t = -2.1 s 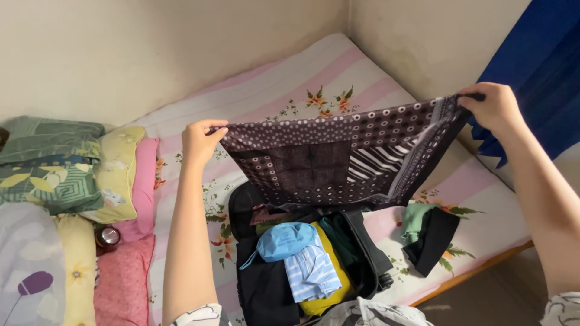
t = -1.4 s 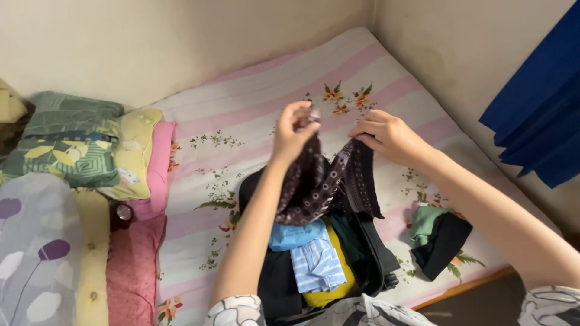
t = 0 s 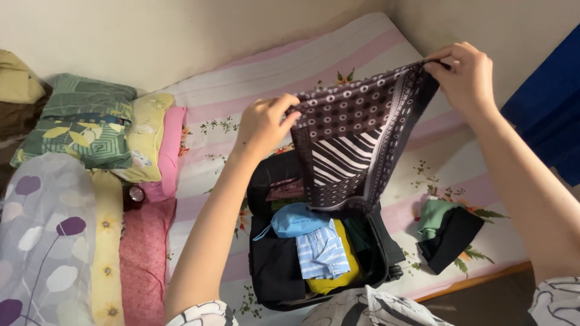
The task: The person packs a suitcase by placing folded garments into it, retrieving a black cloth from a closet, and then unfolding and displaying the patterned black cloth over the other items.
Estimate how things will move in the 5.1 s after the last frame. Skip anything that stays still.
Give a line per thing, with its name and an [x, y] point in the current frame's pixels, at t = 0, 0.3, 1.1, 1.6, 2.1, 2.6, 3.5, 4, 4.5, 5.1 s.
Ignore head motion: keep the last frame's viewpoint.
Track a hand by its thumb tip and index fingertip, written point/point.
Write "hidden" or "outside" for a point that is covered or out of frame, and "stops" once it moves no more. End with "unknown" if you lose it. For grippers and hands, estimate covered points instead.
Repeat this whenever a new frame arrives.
patterned black scarf: [353, 140] [325, 140] [309, 131] [317, 194] [319, 208] [308, 198] [313, 195] [306, 182] [310, 192] [295, 225]
left hand: [299, 115]/[293, 102] [263, 114]/[258, 109] [248, 113]/[243, 111] [284, 230]/[284, 223] [284, 214]/[286, 214] [292, 215]/[280, 211] [308, 218]/[300, 215] [275, 178]/[254, 154] [276, 199]/[273, 190] [256, 210]/[247, 202]
right hand: [428, 67]/[430, 59] [397, 65]/[397, 59] [348, 82]/[351, 77] [383, 187]/[381, 189] [357, 186]/[357, 186] [334, 205]/[334, 197] [333, 231]/[334, 208] [339, 174]/[334, 163] [346, 183]/[343, 175] [317, 195]/[317, 183]

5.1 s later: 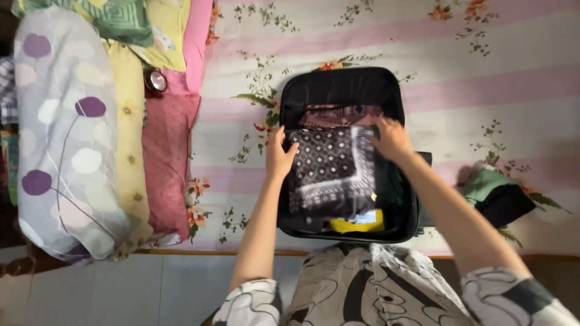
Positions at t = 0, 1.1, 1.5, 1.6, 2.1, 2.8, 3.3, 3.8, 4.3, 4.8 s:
patterned black scarf: [335, 172] [330, 166] [332, 171] [332, 170] [333, 171] [333, 162] [331, 171] [361, 158] [381, 138] [380, 176]
left hand: [297, 145]/[288, 134] [305, 201]/[298, 203] [297, 212]/[294, 208] [297, 213]/[294, 209] [300, 217]/[297, 211] [328, 176]/[325, 183] [318, 166]/[308, 152] [314, 160]/[311, 156] [294, 141]/[294, 133] [317, 162]/[312, 159]
right hand: [370, 144]/[373, 129] [351, 206]/[355, 194] [381, 205]/[382, 202] [383, 207]/[385, 204] [375, 198]/[382, 197] [328, 186]/[330, 163] [340, 160]/[336, 149] [437, 98]/[434, 92] [478, 123]/[471, 121] [487, 124]/[482, 112]

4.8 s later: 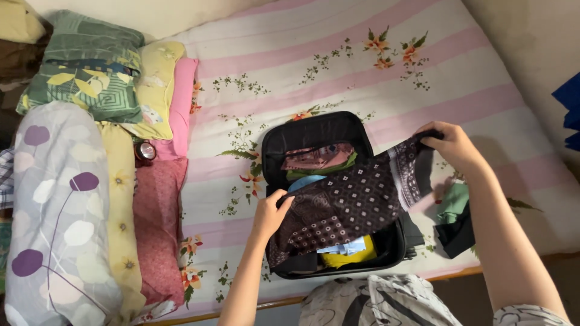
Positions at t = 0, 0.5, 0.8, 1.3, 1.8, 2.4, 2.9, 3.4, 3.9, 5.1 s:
patterned black scarf: [349, 201] [345, 198] [352, 208] [331, 215] [336, 182] [347, 213] [348, 211] [362, 197] [351, 181] [339, 178]
left hand: [292, 198]/[288, 196] [296, 217]/[286, 211] [281, 243]/[276, 238] [305, 219]/[299, 214] [273, 178]/[279, 181] [341, 188]/[337, 191] [340, 188]/[341, 180] [341, 202]/[329, 179] [309, 184]/[307, 176] [293, 201]/[289, 190]
right hand: [423, 143]/[417, 134] [422, 155]/[417, 151] [429, 157]/[425, 153] [378, 187]/[373, 184] [404, 148]/[402, 148] [346, 183]/[344, 175] [347, 187]/[344, 175] [373, 169]/[362, 162] [398, 166]/[395, 157] [389, 166]/[382, 158]

